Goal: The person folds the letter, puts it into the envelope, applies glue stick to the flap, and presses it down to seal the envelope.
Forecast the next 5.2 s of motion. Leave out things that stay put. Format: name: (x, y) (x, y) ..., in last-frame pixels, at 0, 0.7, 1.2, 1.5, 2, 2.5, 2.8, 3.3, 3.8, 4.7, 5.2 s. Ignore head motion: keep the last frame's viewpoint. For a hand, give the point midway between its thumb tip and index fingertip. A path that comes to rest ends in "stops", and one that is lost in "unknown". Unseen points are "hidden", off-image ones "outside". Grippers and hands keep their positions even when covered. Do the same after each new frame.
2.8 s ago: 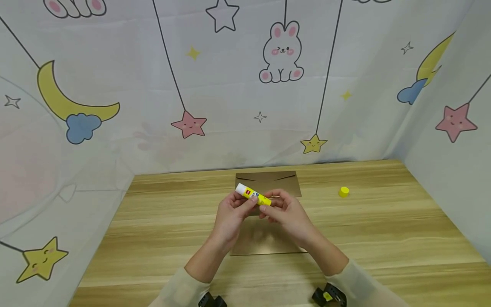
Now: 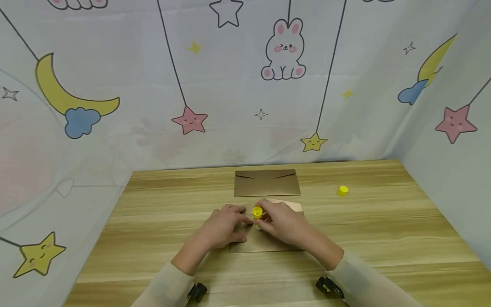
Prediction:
yellow glue stick: (258, 217) (274, 217) (276, 214) (260, 217) (267, 217) (287, 202) (286, 198) (285, 188) (272, 177) (258, 179) (253, 180)
left hand: (245, 229) (245, 229) (245, 230) (245, 229) (246, 228) (246, 228) (246, 227) (249, 217) (255, 191) (255, 179) (250, 176)
right hand: (251, 216) (266, 215) (268, 213) (253, 215) (260, 215) (279, 203) (280, 195) (282, 184) (274, 181) (260, 185) (261, 186)

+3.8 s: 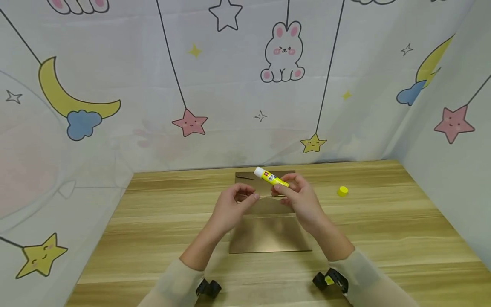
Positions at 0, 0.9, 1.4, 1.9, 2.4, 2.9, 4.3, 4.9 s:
yellow glue stick: (271, 178) (257, 180) (252, 181) stops
left hand: (253, 193) (254, 180) (249, 178) stops
right hand: (273, 183) (259, 187) stops

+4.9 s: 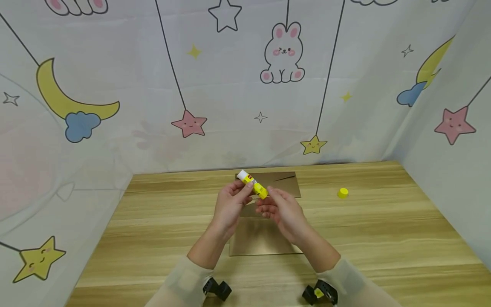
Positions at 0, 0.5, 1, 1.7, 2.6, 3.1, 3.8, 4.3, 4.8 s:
yellow glue stick: (252, 184) (253, 185) (252, 185) (251, 185) (250, 184) (244, 187) (243, 195) (245, 198) (249, 198)
small yellow glue cap: (343, 193) (343, 193) (343, 193) (343, 193) (343, 193) (343, 192) (343, 192) (337, 191) (296, 185)
left hand: (249, 182) (249, 182) (249, 182) (248, 182) (246, 181) (243, 184) (243, 194) (244, 197) (248, 197)
right hand: (260, 190) (258, 193) (259, 191) (259, 190) (276, 182) (319, 179) (333, 189) (326, 190) (291, 185)

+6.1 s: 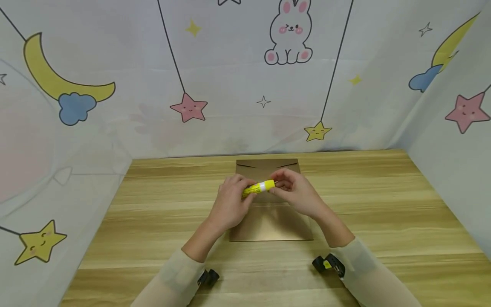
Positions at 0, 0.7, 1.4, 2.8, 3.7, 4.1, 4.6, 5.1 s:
small yellow glue cap: (269, 184) (268, 185) (267, 187) (267, 188) (264, 180) (252, 177) (248, 179) (248, 178)
right hand: (264, 185) (264, 183) (264, 186) (263, 189) (263, 183) (259, 187) (254, 193) (254, 191)

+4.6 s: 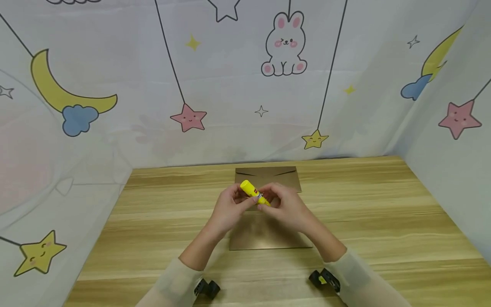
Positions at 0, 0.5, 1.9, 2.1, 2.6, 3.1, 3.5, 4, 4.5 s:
yellow glue stick: (256, 194) (256, 194) (330, 179) (340, 180) (344, 184) stops
small yellow glue cap: (246, 186) (246, 185) (320, 172) (331, 174) (335, 179) stops
left hand: (251, 195) (252, 194) (235, 199) (234, 200) (234, 201) (235, 202) (235, 202) (233, 197) (237, 197)
right hand: (253, 199) (253, 198) (323, 182) (332, 183) (339, 187) (339, 186) (339, 185) (323, 180) (292, 190)

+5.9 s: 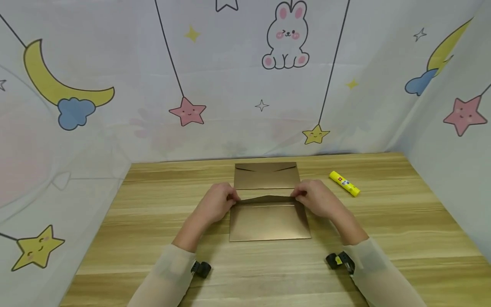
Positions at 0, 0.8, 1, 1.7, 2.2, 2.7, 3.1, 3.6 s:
left hand: (233, 201) (234, 209) (235, 210) (250, 218) (250, 220) (253, 222) (258, 222) (248, 223)
right hand: (289, 197) (290, 206) (289, 206) (267, 217) (271, 217) (277, 219) (269, 218) (282, 218)

